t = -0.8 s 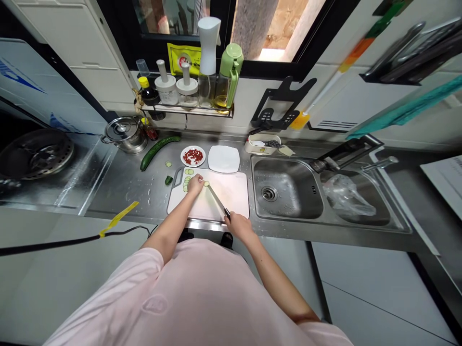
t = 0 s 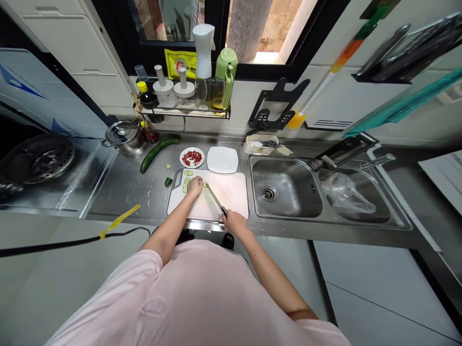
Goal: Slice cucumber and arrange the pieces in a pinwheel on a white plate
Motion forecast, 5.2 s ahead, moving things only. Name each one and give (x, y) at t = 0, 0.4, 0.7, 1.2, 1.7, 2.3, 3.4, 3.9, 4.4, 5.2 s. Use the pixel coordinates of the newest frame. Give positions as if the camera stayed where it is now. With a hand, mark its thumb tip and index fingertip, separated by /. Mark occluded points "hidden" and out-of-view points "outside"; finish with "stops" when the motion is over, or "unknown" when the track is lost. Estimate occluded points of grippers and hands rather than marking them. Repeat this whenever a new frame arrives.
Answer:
black-handled kitchen knife: (217, 202) (219, 205) (224, 208) (232, 197) (230, 197) stops
round cucumber slice: (205, 185) (205, 185) (205, 184) (206, 184) (205, 186) (189, 192) hidden hidden (185, 192) (185, 192)
round cucumber slice: (190, 173) (190, 173) (190, 173) (190, 173) (190, 173) (190, 173) (189, 173) (191, 172) (207, 184) (208, 185)
left hand: (202, 182)/(202, 181) (204, 184)/(204, 181) (207, 185)/(204, 181) (207, 185)/(204, 182) (203, 186)/(205, 183) (189, 194)/(188, 193) (190, 176)/(188, 172) (190, 175)/(191, 172) (204, 184)/(205, 182) (203, 185)/(203, 180)
right hand: (223, 214)/(227, 216) (226, 219)/(229, 221) (230, 222)/(234, 226) (234, 211)/(238, 215) (232, 210)/(237, 214) (232, 209)/(236, 213) (230, 211)/(236, 212) (233, 211)/(236, 211) stops

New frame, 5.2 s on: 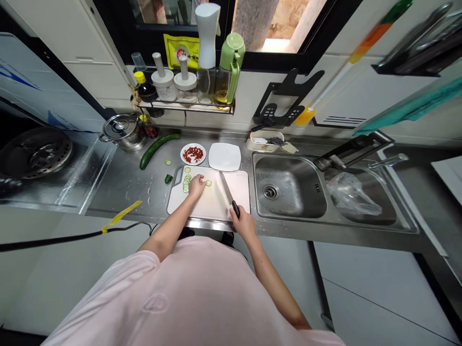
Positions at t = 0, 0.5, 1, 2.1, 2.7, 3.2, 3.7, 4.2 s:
black-handled kitchen knife: (229, 194) (220, 201) stops

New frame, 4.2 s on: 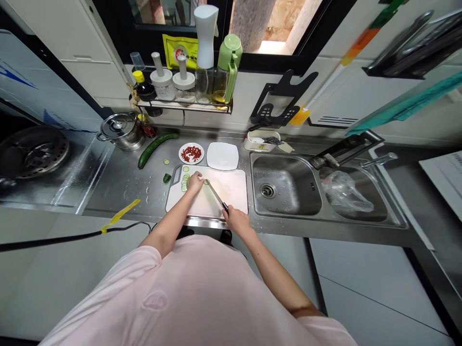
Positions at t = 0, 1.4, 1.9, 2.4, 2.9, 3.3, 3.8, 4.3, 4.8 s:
black-handled kitchen knife: (217, 197) (219, 198) (219, 198) (218, 198) (221, 202) (218, 197) (220, 199) (224, 204) (229, 197)
right hand: (224, 210)/(228, 212) (226, 214)/(230, 216) (225, 213)/(230, 215) (225, 211)/(229, 213) (228, 216)/(233, 219) (225, 210)/(229, 213) (227, 213)/(232, 215) (232, 217)/(237, 221) (233, 213)/(237, 216)

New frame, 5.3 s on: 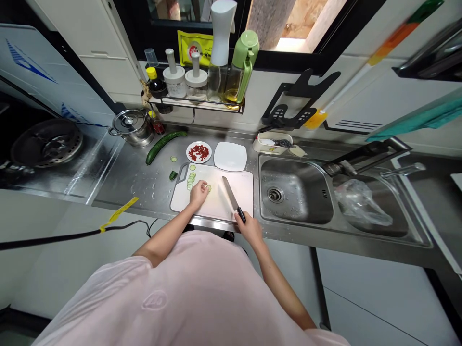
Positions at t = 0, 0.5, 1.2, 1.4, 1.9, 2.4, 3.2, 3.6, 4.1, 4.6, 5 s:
round cucumber slice: (209, 188) (190, 189) stops
round cucumber slice: (192, 167) (192, 167) (192, 167) (192, 167) (192, 167) (192, 167) (194, 167) (209, 180) (215, 181) stops
left hand: (207, 188)/(207, 185) (190, 189)/(188, 187) (192, 191)/(189, 185) (191, 190)/(189, 185) (191, 188)/(189, 182) (193, 175)/(189, 170) (194, 168)/(194, 166) (208, 177)/(212, 177) (214, 175)/(218, 174) (212, 179)/(212, 176) (212, 179)/(212, 176)

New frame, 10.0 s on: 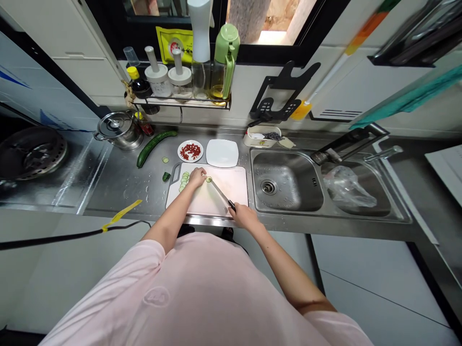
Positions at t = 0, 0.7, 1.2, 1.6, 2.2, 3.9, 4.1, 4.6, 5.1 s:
black-handled kitchen knife: (223, 196) (226, 201) (227, 201) (227, 194) (227, 194) (243, 187) (243, 188) (242, 193) (242, 193)
round cucumber slice: (209, 179) (209, 179) (209, 179) (209, 179) (210, 183) (181, 192) (179, 190) hidden hidden
left hand: (206, 177)/(205, 174) (204, 175)/(206, 174) (205, 176)/(206, 175) (210, 180)/(208, 176) (211, 184)/(209, 183) (179, 192)/(180, 190) (182, 188)/(182, 186) (197, 176)/(197, 172) (207, 162)/(203, 160)
right hand: (229, 208)/(234, 210) (233, 215)/(238, 218) (232, 216)/(236, 217) (230, 211)/(234, 210) (230, 210)/(234, 211) (245, 202)/(246, 204) (246, 204)/(250, 201) (245, 194)/(252, 192) (237, 164)/(241, 164)

